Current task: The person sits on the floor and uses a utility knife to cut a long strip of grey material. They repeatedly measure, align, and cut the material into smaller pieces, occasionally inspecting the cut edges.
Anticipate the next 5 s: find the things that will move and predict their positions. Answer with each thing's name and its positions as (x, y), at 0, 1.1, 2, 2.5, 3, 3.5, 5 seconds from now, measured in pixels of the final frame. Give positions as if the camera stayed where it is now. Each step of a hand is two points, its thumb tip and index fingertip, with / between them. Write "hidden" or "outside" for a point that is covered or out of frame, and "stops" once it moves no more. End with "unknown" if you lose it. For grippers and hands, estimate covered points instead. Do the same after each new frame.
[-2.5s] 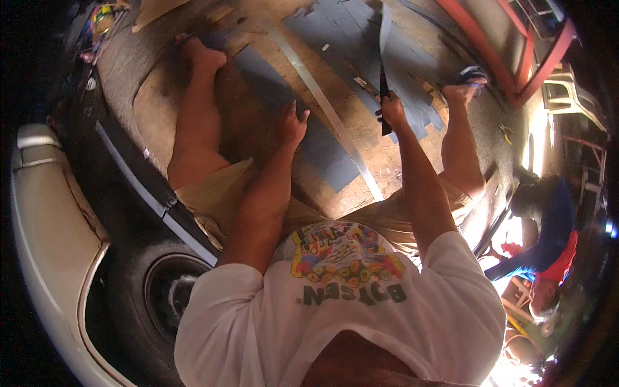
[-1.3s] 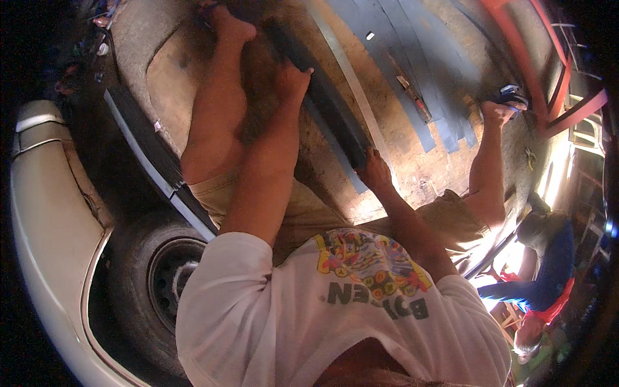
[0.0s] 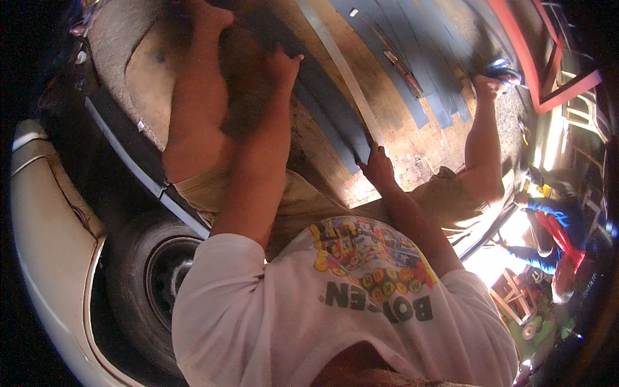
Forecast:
long metal ruler: (345, 73) (357, 85) (371, 65) stops
right hand: (357, 164)/(373, 144) (390, 152)/(394, 141) (363, 163)/(376, 148) (365, 164)/(378, 149) (365, 165)/(378, 149) (364, 163)/(379, 150) (367, 164)/(379, 157)

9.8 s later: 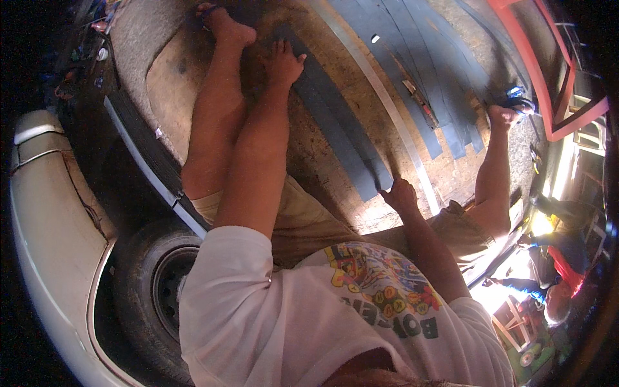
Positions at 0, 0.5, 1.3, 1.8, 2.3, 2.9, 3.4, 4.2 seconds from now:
small white chalk piece: (374, 39) (374, 39) (374, 39) (374, 39) (374, 39) (374, 39) (377, 91) (375, 175)
left hand: (302, 55)/(286, 41) (297, 51)/(277, 39) (287, 31)/(282, 17) (286, 34)/(276, 17) (342, 118)/(328, 82) (349, 126)/(328, 87) (359, 136)/(339, 96) (365, 153)/(346, 109)
right hand: (378, 193)/(396, 179) (379, 191)/(396, 177) (378, 192)/(395, 181) (377, 197)/(394, 179) (418, 111)/(423, 104) (380, 58)/(377, 44) (384, 61)/(383, 55) (378, 184)/(379, 178)

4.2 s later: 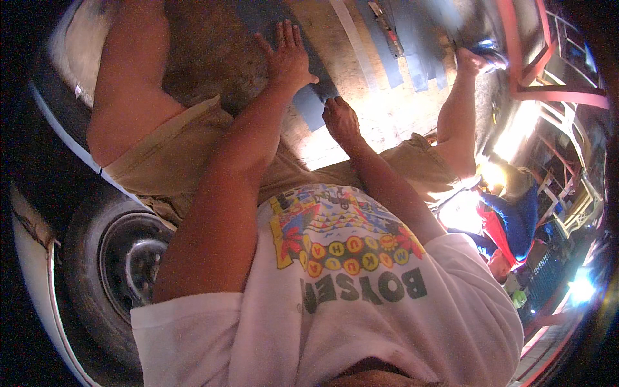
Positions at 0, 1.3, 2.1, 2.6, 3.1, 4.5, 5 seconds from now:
narrow grey strip: (298, 37) (298, 37) (298, 37) (298, 37) outside (342, 5) (342, 5)
utility knife: (386, 29) (386, 29) (386, 29) (386, 29) (386, 29) (384, 24) (367, 53)
small white chalk piece: (326, 102) outside outside outside stops
left hand: (313, 77)/(295, 27) (274, 0)/outside outside outside (253, 24)/(237, 12) (258, 45)/(245, 19) (263, 45)/(249, 17)
right hand: (328, 112)/(328, 105) outside outside (309, 18)/(329, 3) (324, 40)/(347, 20) (384, 42)/(391, 35) (365, 53)/(373, 52)

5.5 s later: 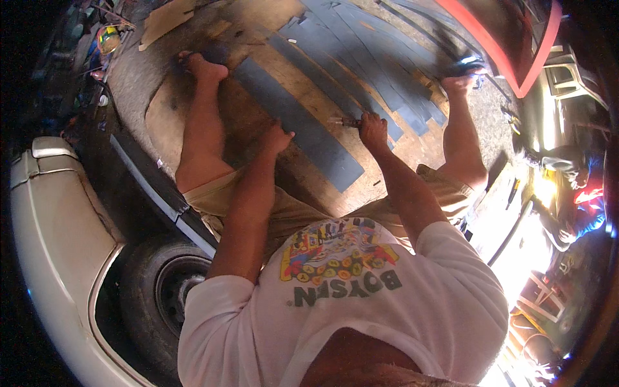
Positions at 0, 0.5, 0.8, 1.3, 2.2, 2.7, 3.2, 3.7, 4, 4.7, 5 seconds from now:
narrow grey strip: (334, 87) (344, 80) (363, 82) hidden hidden hidden hidden hidden hidden hidden hidden
wide grey strip: (298, 123) (298, 123) (298, 123) (299, 120) (309, 113) (305, 111) (311, 106) (302, 107) (307, 114) stops
long metal ruler: (322, 70) (322, 70) (322, 70) (330, 92) (322, 92) (305, 114) (336, 83) (333, 86) (303, 103) (306, 130) (310, 133)
utility knife: (349, 122) (371, 90) (397, 95) (351, 119) (359, 113) (336, 130) (365, 109) (361, 118) (334, 139) (338, 162) (350, 152)
left hand: (292, 133)/(278, 118) (298, 132)/(282, 117) (298, 131)/(282, 116) (306, 136)/(283, 114) (308, 113)/(289, 103) (290, 88)/(282, 86) (329, 158)/(349, 130) (328, 140)/(330, 114) (282, 85)/(274, 88) (294, 96)/(274, 81) (296, 96)/(277, 80)
right hand: (361, 123)/(364, 119) (379, 100)/(386, 90) (399, 101)/(404, 99) (364, 123)/(367, 117) (355, 121)/(360, 118) (335, 137)/(337, 134) (353, 120)/(364, 119) (352, 126)/(360, 123) (333, 148)/(339, 143) (347, 178)/(356, 165) (355, 167)/(363, 156)

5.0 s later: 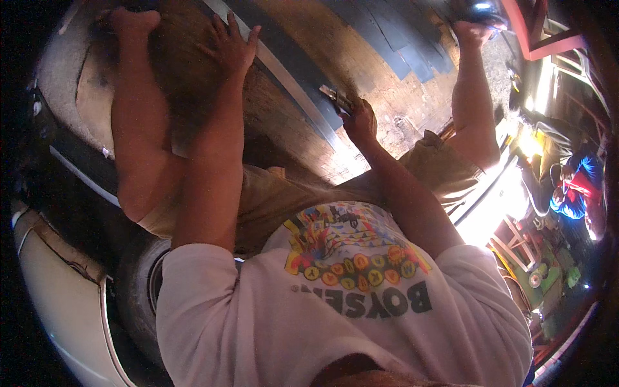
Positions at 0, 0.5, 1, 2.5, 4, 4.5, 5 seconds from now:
long metal ruler: (279, 70) (283, 63) (275, 59) (261, 43) (274, 54) (271, 50) (261, 40)
utility knife: (338, 99) (349, 85) (324, 121) (328, 119) stops
left hand: (258, 28)/(230, 11) (250, 19)/(227, 8) (235, 15)/(212, 7) (237, 15)/(214, 6) stops
right hand: (341, 113)/(351, 100) (351, 99)/(359, 92) (340, 125)/(344, 119) stops

